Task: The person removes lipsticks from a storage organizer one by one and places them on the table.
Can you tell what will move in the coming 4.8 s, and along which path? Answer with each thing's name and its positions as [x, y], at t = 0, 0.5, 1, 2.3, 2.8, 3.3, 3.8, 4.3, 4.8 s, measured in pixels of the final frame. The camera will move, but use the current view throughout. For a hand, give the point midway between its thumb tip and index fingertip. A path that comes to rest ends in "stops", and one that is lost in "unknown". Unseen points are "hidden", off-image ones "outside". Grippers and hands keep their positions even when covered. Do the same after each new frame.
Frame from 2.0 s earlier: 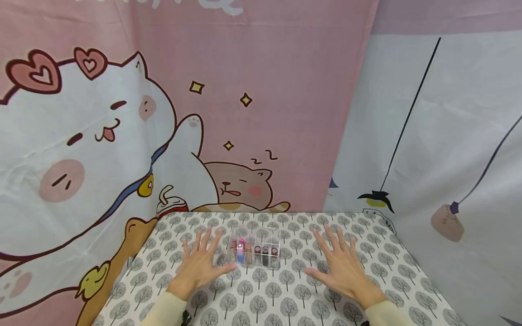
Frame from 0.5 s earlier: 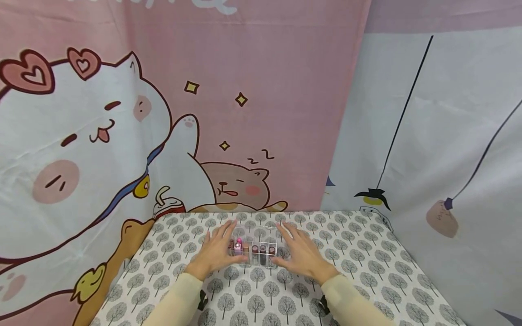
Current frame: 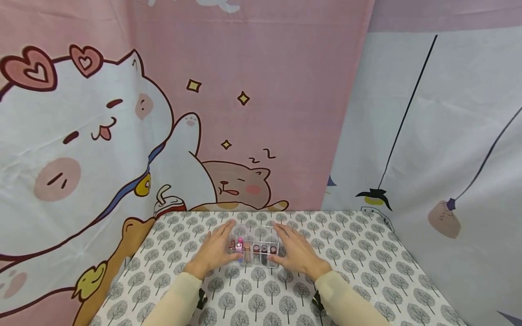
clear plastic lipstick organizer: [255, 246] [258, 248] [262, 250] [282, 259] stops
hot pink lipstick: [241, 243] [243, 246] [248, 248] [267, 256] stops
slim clear-capped lipstick: [232, 243] [235, 246] [240, 249] [258, 257] stops
gold lipstick with red top: [232, 249] [235, 251] [239, 254] [257, 264] [257, 263] [258, 269] stops
left hand: [244, 238] [246, 241] [252, 245] [269, 253] [269, 254] [269, 249] [268, 248] [271, 252] [275, 255]
right hand: [276, 240] [280, 242] [286, 244] [306, 253] stops

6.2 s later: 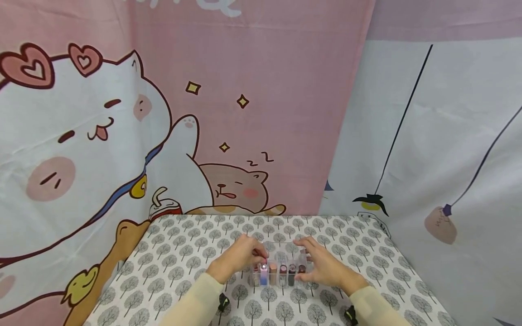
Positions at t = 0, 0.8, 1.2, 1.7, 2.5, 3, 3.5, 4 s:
hot pink lipstick: [264, 262] [265, 262] [266, 261] [266, 257] [260, 242] [248, 234] [240, 238] [237, 249]
left hand: [273, 261] [274, 261] [273, 258] [273, 252] [267, 237] [254, 228] [247, 233] [244, 242]

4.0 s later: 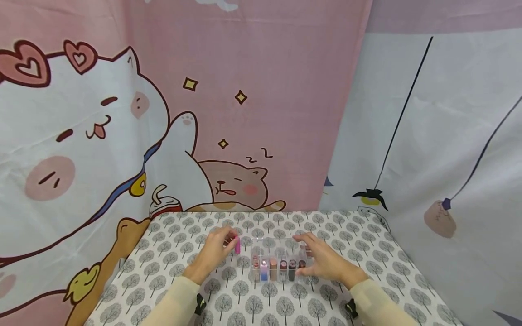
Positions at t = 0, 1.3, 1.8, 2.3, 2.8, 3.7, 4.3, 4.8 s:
left hand: [244, 239] [244, 245] [249, 243] [258, 249] [264, 253] stops

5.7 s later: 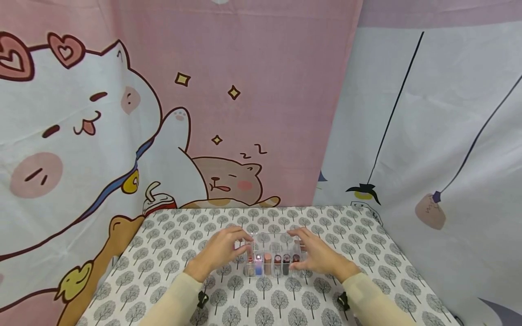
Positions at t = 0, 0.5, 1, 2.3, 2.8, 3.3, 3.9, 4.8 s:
slim clear-capped lipstick: [250, 251] [250, 249] [247, 247] [225, 245] stops
left hand: [256, 246] [256, 244] [252, 241] [229, 239] [227, 241] [228, 241] stops

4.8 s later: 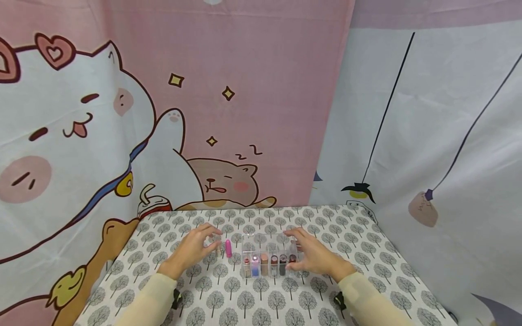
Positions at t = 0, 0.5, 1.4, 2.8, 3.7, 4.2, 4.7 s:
left hand: [227, 240] [234, 239] [248, 250] [253, 260] stops

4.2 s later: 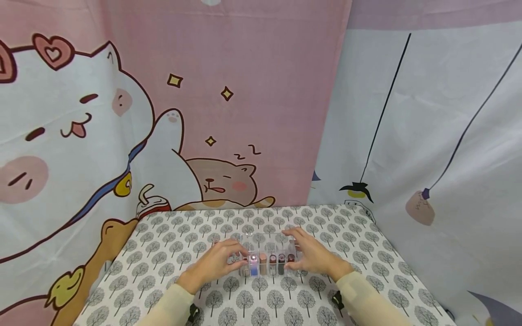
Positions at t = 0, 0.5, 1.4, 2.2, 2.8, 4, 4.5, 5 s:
gold lipstick with red top: [245, 265] [246, 265] [246, 262] [244, 257] [241, 252] [225, 251] [216, 250] [213, 252]
left hand: [253, 261] [252, 261] [253, 256] [250, 253] [247, 246] [230, 247] [223, 249] [217, 250]

